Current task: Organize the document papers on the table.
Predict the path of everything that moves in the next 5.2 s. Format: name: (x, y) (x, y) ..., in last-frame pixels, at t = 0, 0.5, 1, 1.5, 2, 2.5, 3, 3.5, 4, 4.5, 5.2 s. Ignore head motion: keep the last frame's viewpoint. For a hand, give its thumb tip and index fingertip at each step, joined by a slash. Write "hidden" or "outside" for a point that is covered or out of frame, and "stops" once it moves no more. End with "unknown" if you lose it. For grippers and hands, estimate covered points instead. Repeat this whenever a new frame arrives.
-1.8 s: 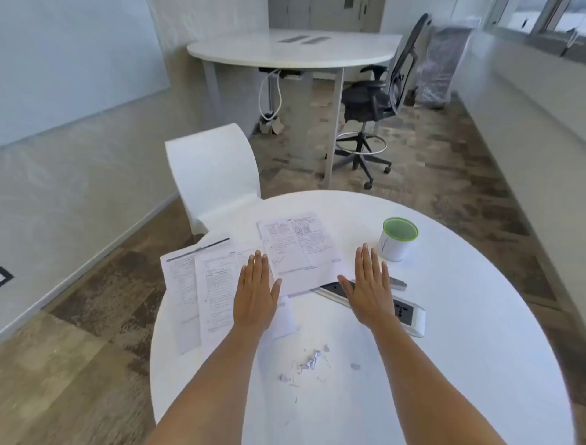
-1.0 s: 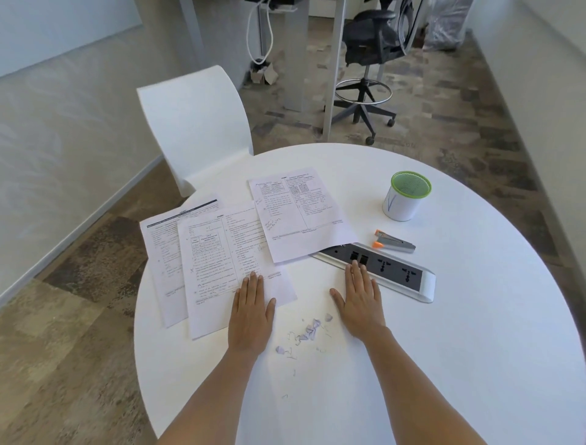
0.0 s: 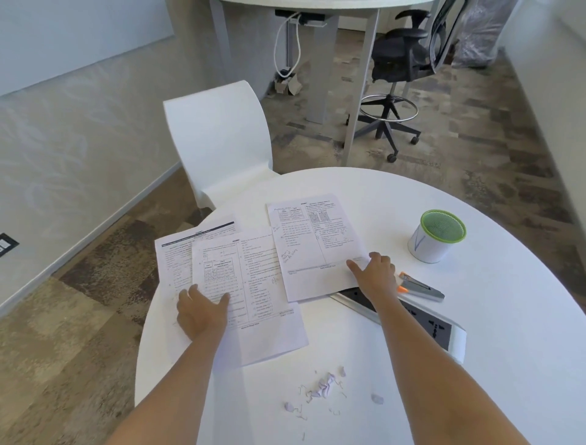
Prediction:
printed paper sheet with diagrams: (317, 246) (314, 245) (316, 234) (269, 277) (261, 276) (287, 278) (292, 268) (273, 272) (274, 297) (274, 245) (281, 257)
printed paper sheet with table: (247, 294) (248, 292) (251, 281) (217, 315) hidden hidden hidden hidden hidden hidden hidden
printed paper sheet with dark header: (179, 268) (179, 268) (179, 268) (179, 268) (179, 268) (179, 268) (200, 264) hidden hidden hidden hidden
left hand: (226, 294)/(193, 288) (225, 292)/(188, 282) (201, 282)/(202, 278) (203, 281)/(205, 277) (217, 267)/(218, 256) (188, 294)/(145, 304) (158, 284)/(159, 275) (220, 290)/(221, 279) (225, 290)/(241, 302) (233, 270)/(227, 251) (242, 266)/(239, 253)
right hand: (350, 260)/(372, 255) (345, 268)/(372, 258) (358, 253)/(361, 245) (318, 292)/(317, 280) (308, 283)/(323, 271) (324, 282)/(321, 276) (331, 271)/(335, 258) (312, 279)/(320, 262) (309, 301)/(318, 290) (309, 275)/(314, 260) (305, 281)/(310, 267)

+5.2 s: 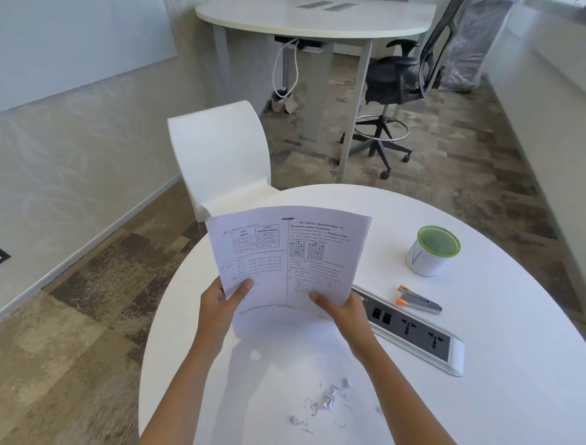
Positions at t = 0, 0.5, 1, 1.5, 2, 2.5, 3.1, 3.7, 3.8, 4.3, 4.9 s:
printed paper sheet with diagrams: (287, 271) (270, 248) (277, 264) (290, 308) (297, 306) (291, 277) (304, 275) (319, 264) (317, 265) (287, 261) (314, 270)
left hand: (250, 279)/(247, 267) (246, 267)/(248, 261) (263, 283)/(262, 280) (219, 318)/(217, 301) (224, 310)/(226, 297) (228, 295)/(232, 291) (232, 283)/(234, 291) (232, 261)/(233, 256) (227, 256)/(228, 251) (220, 208)/(233, 207) (256, 193)/(266, 194)
right hand: (311, 294)/(315, 280) (334, 280)/(336, 275) (308, 297)/(316, 286) (339, 311)/(355, 303) (347, 310)/(353, 298) (340, 302)/(342, 302) (360, 292)/(361, 292) (360, 308)/(363, 303) (355, 307)/(357, 305) (343, 324)/(361, 306) (367, 252)/(369, 239)

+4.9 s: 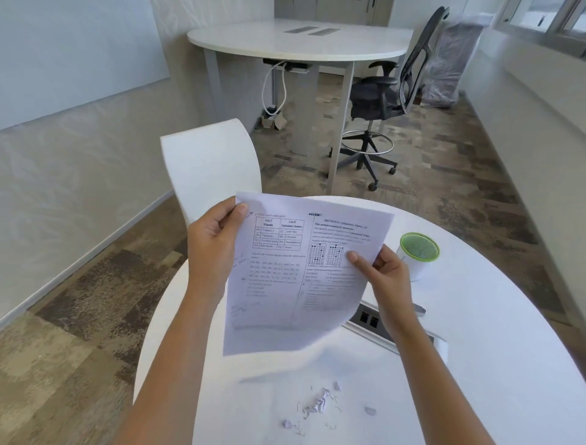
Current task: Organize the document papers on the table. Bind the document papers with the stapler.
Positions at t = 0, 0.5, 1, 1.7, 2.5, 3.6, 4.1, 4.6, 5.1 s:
printed paper sheet with diagrams: (300, 273) (304, 299) (305, 291) (288, 288) (302, 278) (309, 304) (320, 321) stops
grey and orange stapler: (418, 310) (418, 310) (418, 310) (418, 310) (399, 258) (347, 239) (358, 257) (364, 255) (363, 252)
left hand: (246, 204)/(255, 205) (247, 222)/(246, 215) (249, 221)/(245, 216) (250, 219)/(244, 212) (262, 210)/(261, 201) (292, 218)/(291, 209) (303, 224)/(301, 210) (306, 224)/(307, 212) (309, 221)/(307, 211)
right hand: (349, 256)/(351, 244) (345, 266)/(350, 270) (346, 269)/(350, 274) (397, 308)/(400, 286) (397, 255)/(386, 246) (310, 237)/(309, 200) (311, 242)/(312, 212) (313, 237)/(315, 212) (313, 237)/(315, 212)

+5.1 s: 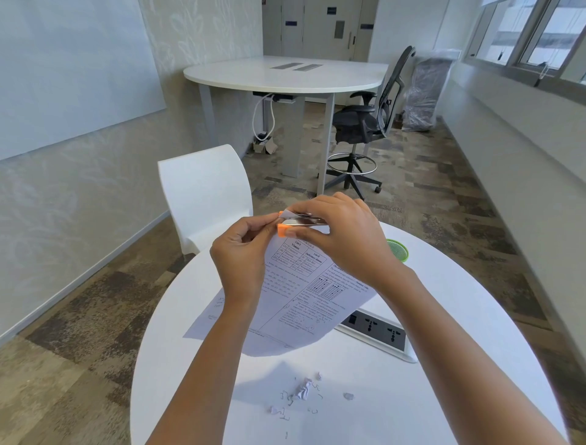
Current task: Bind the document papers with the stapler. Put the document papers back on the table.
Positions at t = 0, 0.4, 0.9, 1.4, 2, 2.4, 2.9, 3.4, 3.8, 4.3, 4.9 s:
printed paper sheet with diagrams: (291, 294) (291, 293) (288, 289) (284, 289) (291, 287) (300, 282) (303, 292) (305, 284) (308, 279) (313, 275) (307, 266)
grey and orange stapler: (300, 221) (304, 222) (306, 220) (306, 221) (314, 220) (327, 218) (360, 218) (377, 287) (370, 307) (381, 303) (381, 303)
left hand: (280, 217)/(277, 209) (281, 217)/(281, 208) (283, 218)/(264, 210) (282, 221)/(258, 226) (281, 220)/(259, 230) (278, 218)/(269, 211) (273, 219)/(277, 222) (272, 225)/(275, 224) (271, 225)/(276, 226) (270, 224)/(277, 222) (299, 217)/(307, 218)
right hand: (280, 226)/(284, 210) (283, 225)/(285, 211) (288, 224)/(290, 207) (289, 228)/(291, 211) (303, 210)/(297, 207) (304, 229)/(309, 210) (357, 200)/(343, 226) (375, 287)/(374, 285) (381, 313)/(371, 294) (399, 279)/(396, 268) (310, 247)/(318, 221)

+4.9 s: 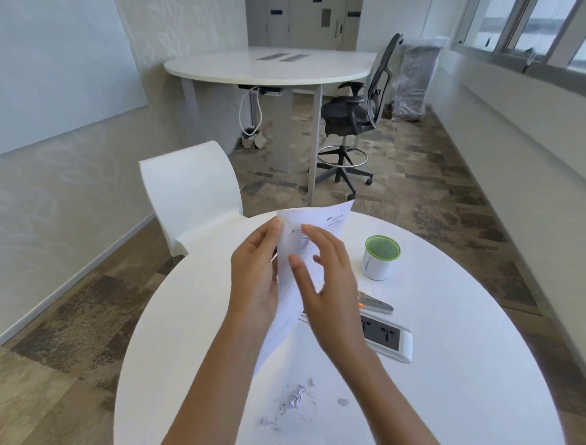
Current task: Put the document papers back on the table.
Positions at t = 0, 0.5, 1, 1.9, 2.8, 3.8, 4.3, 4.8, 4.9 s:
printed paper sheet with diagrams: (291, 275) (299, 276) (288, 321) (300, 288) (307, 268) (315, 277) (296, 264) (293, 242) (291, 243)
left hand: (282, 223)/(290, 223) (256, 220)/(261, 214) (222, 228)/(229, 228) (286, 215)/(303, 215) (235, 205)/(249, 207) (236, 288)/(242, 277) (226, 282)/(229, 269) (236, 256)/(233, 251) (236, 255)/(233, 249)
right hand: (294, 255)/(301, 227) (346, 240)/(335, 228) (362, 234)/(345, 244) (305, 244)/(292, 220) (368, 275)/(367, 267) (361, 297)/(364, 290) (348, 300)/(338, 285) (337, 269)/(339, 259) (334, 268)/(337, 259)

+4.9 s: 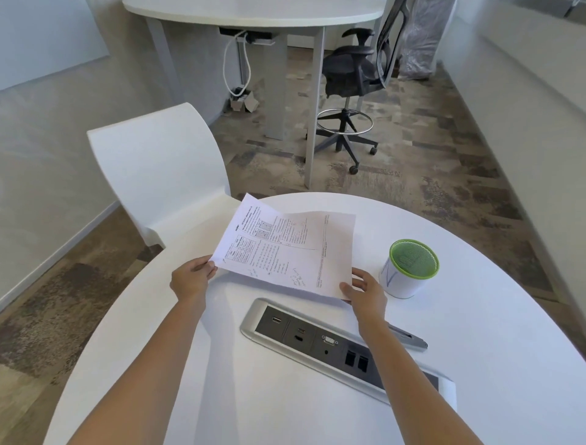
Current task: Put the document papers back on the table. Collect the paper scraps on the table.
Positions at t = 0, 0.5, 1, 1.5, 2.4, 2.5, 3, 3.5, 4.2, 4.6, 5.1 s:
left hand: (212, 266)/(208, 257) (208, 258)/(205, 251) (219, 283)/(214, 271) (247, 372)/(246, 347) outside outside outside outside outside outside outside
right hand: (345, 285)/(349, 271) (330, 285)/(342, 270) (331, 297)/(338, 282) (345, 364)/(348, 341) outside outside outside outside outside outside outside

